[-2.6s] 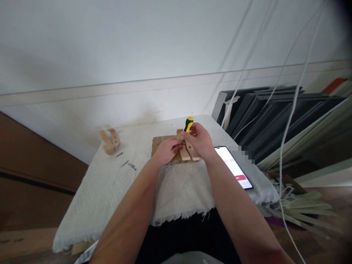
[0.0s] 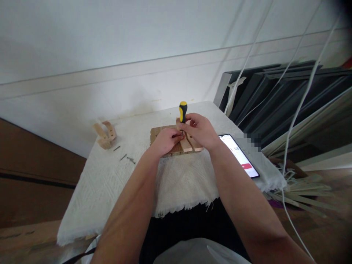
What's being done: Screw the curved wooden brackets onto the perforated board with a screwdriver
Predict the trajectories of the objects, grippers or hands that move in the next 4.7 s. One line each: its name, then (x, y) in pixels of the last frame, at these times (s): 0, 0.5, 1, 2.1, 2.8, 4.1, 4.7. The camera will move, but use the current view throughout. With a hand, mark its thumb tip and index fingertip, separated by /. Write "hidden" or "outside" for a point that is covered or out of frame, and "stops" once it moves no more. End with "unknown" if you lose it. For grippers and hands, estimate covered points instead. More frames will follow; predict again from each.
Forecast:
yellow and black screwdriver: (183, 115) (184, 115) (183, 115) (187, 117) (187, 115) (167, 116) (180, 121)
right hand: (180, 125)/(178, 122) (177, 122)/(182, 119) (178, 123)/(177, 122) (181, 123)/(183, 126) (186, 119)/(181, 116) (168, 118)/(156, 95) (179, 109)/(175, 111)

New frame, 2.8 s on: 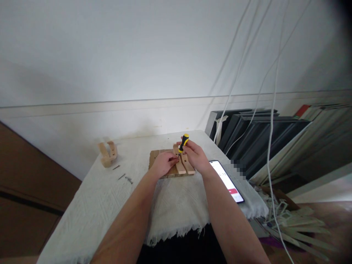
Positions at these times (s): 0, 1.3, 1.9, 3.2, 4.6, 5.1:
yellow and black screwdriver: (184, 143) (168, 144) (178, 148) (176, 145) (181, 146) (179, 146)
right hand: (182, 146)/(178, 143) (169, 145)/(162, 128) (177, 139)/(175, 140) (174, 134)/(177, 136) (179, 137)/(183, 138) (178, 137)/(183, 137)

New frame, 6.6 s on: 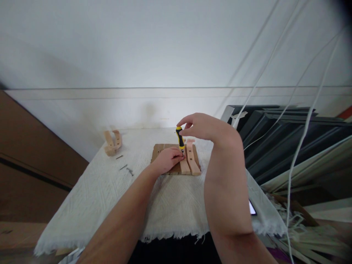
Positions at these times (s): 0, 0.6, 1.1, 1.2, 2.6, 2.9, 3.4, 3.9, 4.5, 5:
yellow and black screwdriver: (180, 140) (185, 143) (186, 142) (186, 142) (181, 144) (185, 142) (183, 142) (185, 142) stops
right hand: (182, 134)/(179, 130) (182, 135)/(186, 134) (187, 136)/(189, 135) (187, 136)/(191, 136) (179, 140)/(172, 134) (188, 138)/(180, 135) (181, 137)/(181, 138) (183, 137)/(183, 134) (187, 135)/(185, 133) (185, 135)/(190, 136)

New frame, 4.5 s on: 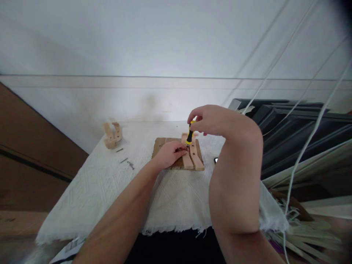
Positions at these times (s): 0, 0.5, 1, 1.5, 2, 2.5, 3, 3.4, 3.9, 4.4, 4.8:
yellow and black screwdriver: (190, 135) (191, 136) (192, 135) (191, 134) (179, 134) (184, 133) (183, 133) (185, 132) (190, 134) (193, 133) (189, 131)
right hand: (191, 128)/(189, 125) (189, 128)/(194, 130) (193, 130)/(189, 126) (191, 126)/(192, 127) (180, 138)/(177, 127) (180, 140)/(182, 134) (182, 142)/(183, 138) (182, 140)/(184, 137) (183, 139)/(187, 136) (184, 136)/(187, 136) (185, 140)/(187, 134)

